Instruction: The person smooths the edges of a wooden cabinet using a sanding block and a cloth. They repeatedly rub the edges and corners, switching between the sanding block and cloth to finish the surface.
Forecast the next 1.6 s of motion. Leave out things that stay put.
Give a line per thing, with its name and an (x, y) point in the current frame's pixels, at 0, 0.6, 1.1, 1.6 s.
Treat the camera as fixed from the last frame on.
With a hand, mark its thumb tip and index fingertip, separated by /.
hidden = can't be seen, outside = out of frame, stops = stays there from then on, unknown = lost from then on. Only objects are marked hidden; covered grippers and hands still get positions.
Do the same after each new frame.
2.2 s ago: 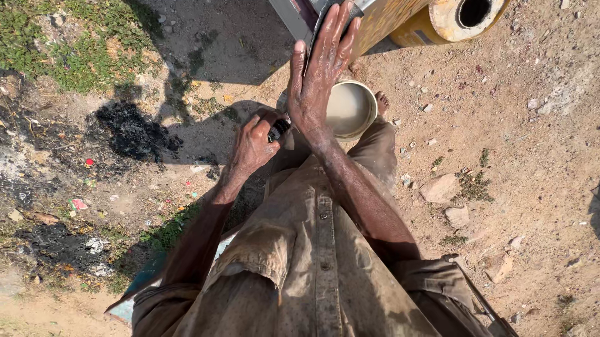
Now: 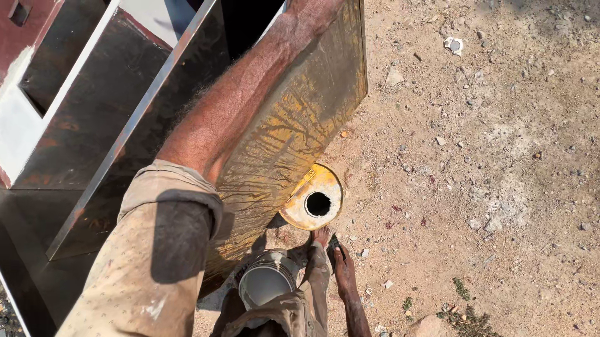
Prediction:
dark wet sanding cloth: hidden hidden (207, 172) (118, 335)
flat dark sanding block: (334, 244) (339, 260) (316, 272) (260, 303)
right hand: (336, 243)/(333, 238) (338, 251)/(336, 246) (314, 262)/(315, 255) (259, 297)/(262, 286)

